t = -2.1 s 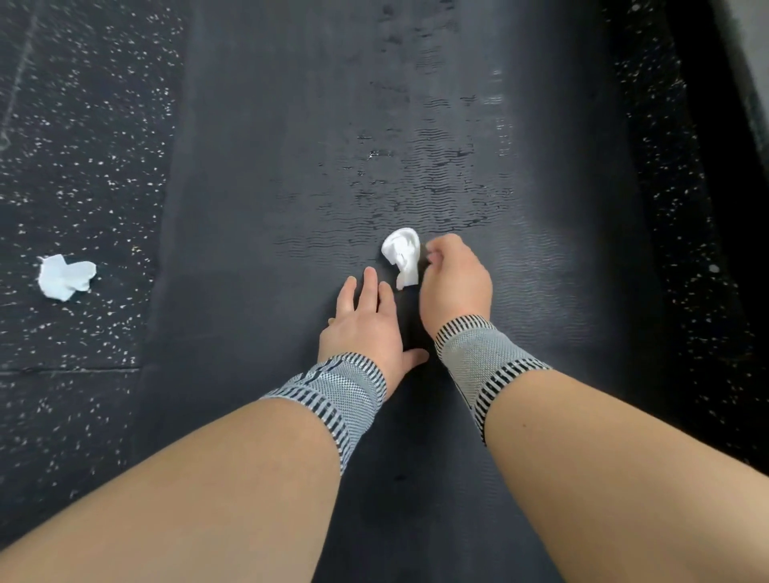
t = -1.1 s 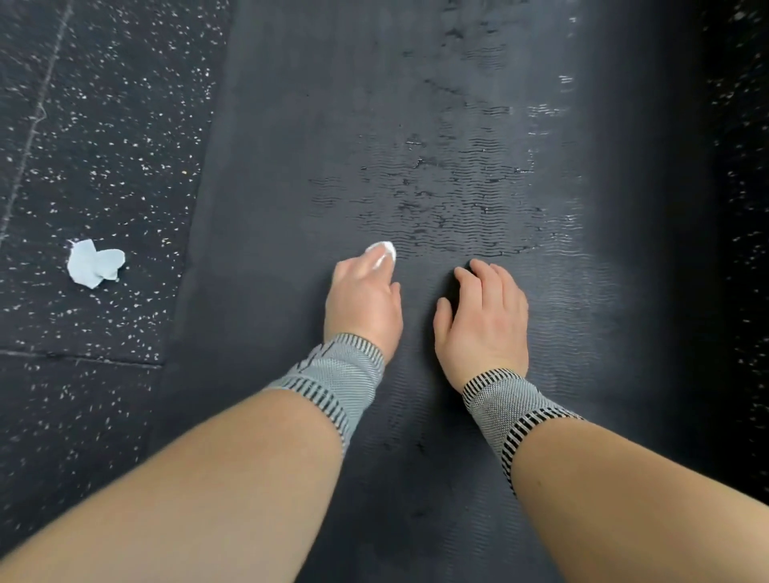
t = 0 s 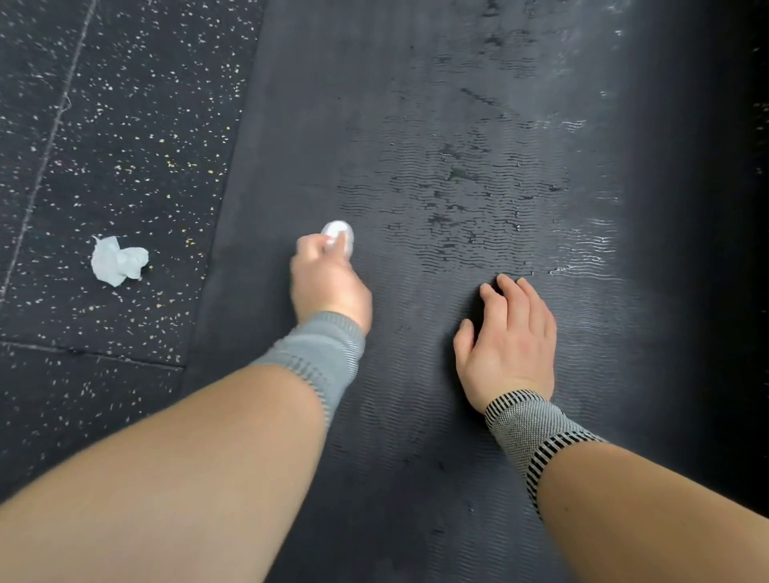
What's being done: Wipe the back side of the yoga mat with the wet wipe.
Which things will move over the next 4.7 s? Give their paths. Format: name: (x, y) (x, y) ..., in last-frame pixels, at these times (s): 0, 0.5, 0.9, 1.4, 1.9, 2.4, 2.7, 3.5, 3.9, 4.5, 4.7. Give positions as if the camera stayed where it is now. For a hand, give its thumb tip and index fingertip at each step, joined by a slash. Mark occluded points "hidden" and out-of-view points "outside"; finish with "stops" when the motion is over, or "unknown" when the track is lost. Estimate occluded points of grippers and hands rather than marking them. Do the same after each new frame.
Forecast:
crumpled white wet wipe: (338, 237) (248, 228) (352, 229) (421, 245) (333, 214) (241, 206) (439, 225) (378, 236) (459, 264) (454, 237) (481, 243)
left hand: (357, 251)/(356, 263) (267, 231)/(271, 237) (343, 262)/(359, 232) (412, 278)/(429, 244) (339, 250)/(339, 220) (252, 222)/(242, 212) (423, 260)/(442, 221) (365, 270)/(380, 235) (446, 294)/(461, 258) (436, 272)/(425, 232) (446, 280)/(426, 236)
right hand: (472, 319)/(494, 290) (463, 321)/(493, 291) (463, 321)/(494, 293) (464, 322)/(495, 293) (464, 322)/(493, 292) (466, 323)/(491, 294) (466, 323)/(493, 293) (464, 322)/(492, 292) (475, 319)/(491, 291) (455, 256)/(454, 239) (497, 258)/(491, 247)

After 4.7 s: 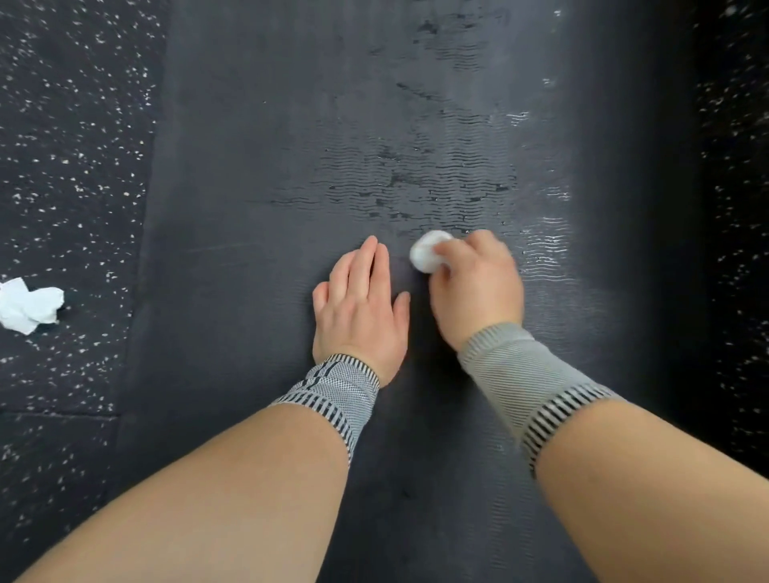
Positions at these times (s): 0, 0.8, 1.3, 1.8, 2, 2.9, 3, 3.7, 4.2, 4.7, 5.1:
crumpled white wet wipe: (430, 251) (437, 258) (464, 250) (478, 246) (466, 259) (485, 233) (545, 227) (653, 246) (574, 224) (464, 220) (438, 210)
left hand: (397, 294)/(373, 247) (395, 296)/(380, 252) (396, 297)/(390, 255) stops
right hand: (448, 267)/(441, 254) (442, 268)/(439, 266) (470, 278)/(464, 251) (486, 280)/(484, 254) (484, 291)/(476, 258) (498, 258)/(489, 231) (560, 256)/(561, 228) (649, 268)/(664, 241) (577, 253)/(585, 225) (485, 253)/(480, 221) (438, 242)/(443, 212)

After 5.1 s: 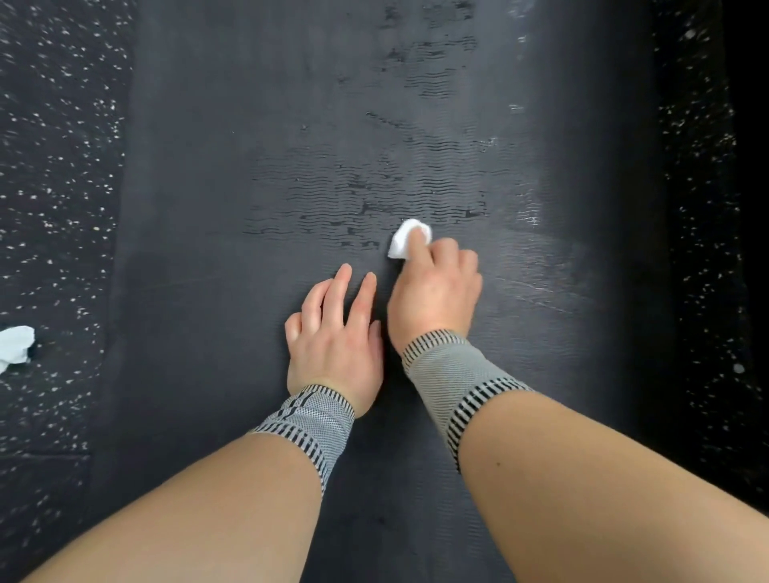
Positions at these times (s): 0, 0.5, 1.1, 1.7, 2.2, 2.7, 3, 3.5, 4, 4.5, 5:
crumpled white wet wipe: (410, 237) (367, 243) (193, 256) (141, 229) (143, 213) (273, 205) (177, 200) (176, 206) (344, 221) (347, 212) (343, 225)
left hand: (375, 329)/(360, 279) (340, 245)/(344, 221) (158, 250)/(180, 269) (138, 235)/(134, 252) (138, 241)/(144, 211) (255, 240)/(276, 203) (176, 232)/(181, 213) (168, 224)/(172, 203) (304, 223)/(298, 194) (319, 238)/(316, 209) (323, 237)/(316, 209)
right hand: (410, 268)/(416, 238) (381, 264)/(375, 256) (357, 264)/(378, 225) (358, 266)/(377, 223) (360, 269)/(379, 227) (361, 269)/(379, 227) (360, 268)/(379, 228) (363, 268)/(380, 229) (359, 268)/(382, 225) (344, 223)/(345, 211) (356, 246)/(345, 239)

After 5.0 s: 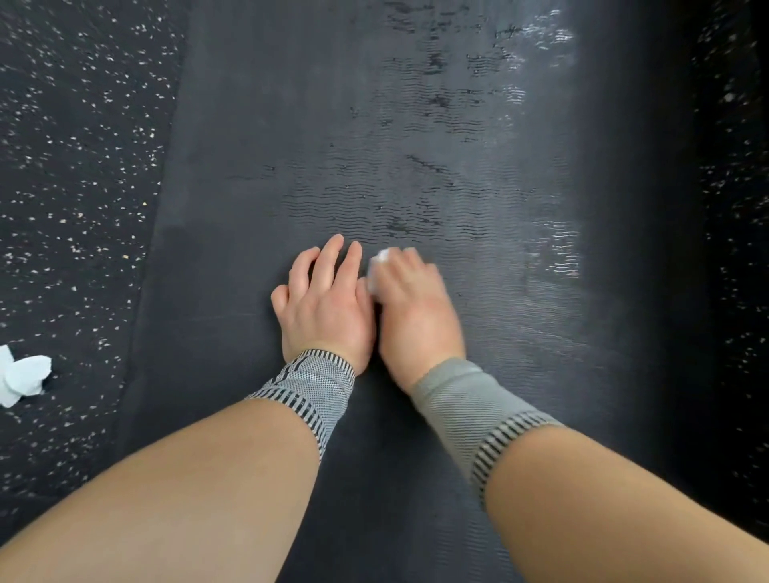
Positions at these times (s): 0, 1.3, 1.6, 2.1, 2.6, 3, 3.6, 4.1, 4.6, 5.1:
crumpled white wet wipe: (380, 268) (527, 270) (685, 280) (644, 260) (600, 242) (494, 234) (443, 222) (452, 215) (284, 235) (324, 215)
left hand: (357, 278)/(350, 247) (438, 298)/(441, 259) (437, 299)/(440, 260) (437, 300)/(441, 260) (440, 302)/(442, 260) (440, 301)/(441, 259) (452, 304)/(433, 249) (436, 229)/(446, 207) (259, 221)/(267, 243) (325, 228)/(318, 223)
right hand: (393, 291)/(379, 281) (533, 292)/(526, 277) (684, 288)/(683, 273) (649, 269)/(644, 252) (604, 261)/(599, 240) (496, 262)/(485, 240) (450, 229)/(437, 225) (453, 239)/(444, 246) (438, 243)/(449, 214) (445, 246)/(453, 215)

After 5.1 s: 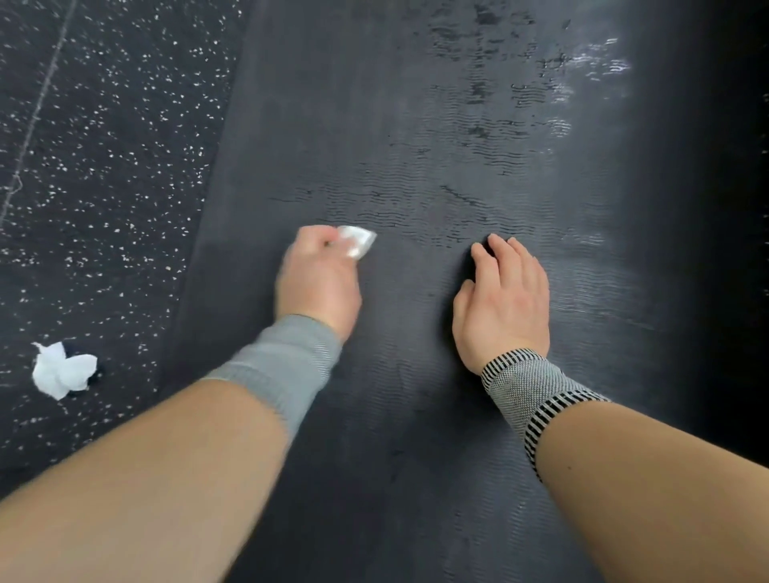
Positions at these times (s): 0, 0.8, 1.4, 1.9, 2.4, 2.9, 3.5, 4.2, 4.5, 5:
crumpled white wet wipe: (354, 242) (231, 211) (293, 195) (223, 203) (297, 205) (445, 232) (468, 236) (462, 231) (460, 234) (462, 222)
left hand: (355, 254)/(348, 248) (229, 218)/(220, 219) (297, 196)/(291, 216) (224, 208)/(207, 217) (285, 213)/(277, 216) (442, 253)/(446, 233) (451, 252)/(464, 228) (448, 256)/(442, 231) (445, 258)/(439, 228) (451, 268)/(451, 226)
right hand: (473, 281)/(484, 249) (471, 280)/(485, 249) (471, 280)/(485, 249) (471, 279)/(484, 248) (470, 283)/(483, 250) (474, 279)/(484, 249) (462, 281)/(485, 245) (464, 228)/(455, 218) (463, 235)/(462, 230) (472, 216)/(471, 235)

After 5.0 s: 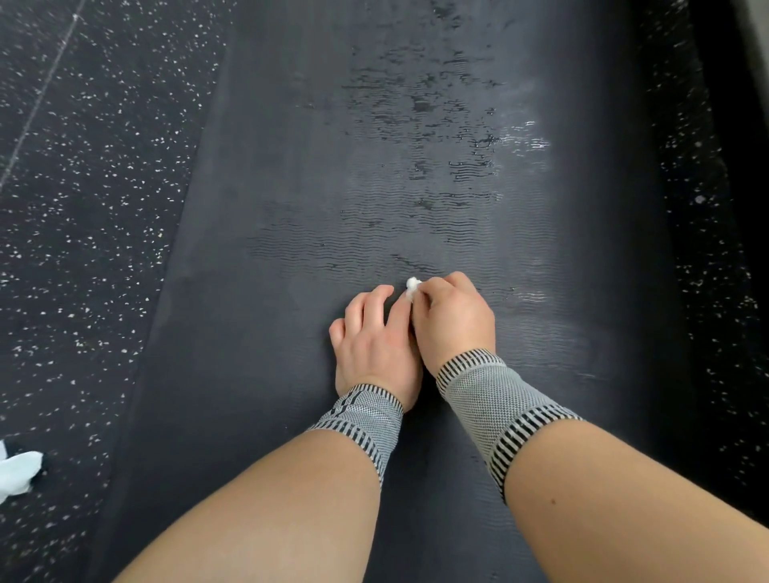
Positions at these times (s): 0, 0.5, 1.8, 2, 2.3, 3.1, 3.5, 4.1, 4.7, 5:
crumpled white wet wipe: (413, 287) (438, 308) (518, 296) (492, 301) (542, 296) (648, 315) (554, 297) (580, 290) (573, 283) (463, 285)
left hand: (408, 330)/(405, 290) (398, 330)/(397, 295) (396, 335)/(402, 294) (396, 333)/(401, 293) (396, 334)/(400, 294) (394, 334)/(399, 294) (393, 334)/(399, 294) (395, 335)/(400, 293) (394, 335)/(400, 294) (397, 329)/(400, 290)
right hand: (422, 282)/(424, 298) (464, 318)/(449, 299) (515, 303)/(507, 297) (499, 309)/(494, 297) (540, 309)/(533, 298) (645, 327)/(638, 307) (556, 304)/(554, 296) (585, 297)/(577, 287) (578, 297)/(569, 281) (479, 313)/(463, 289)

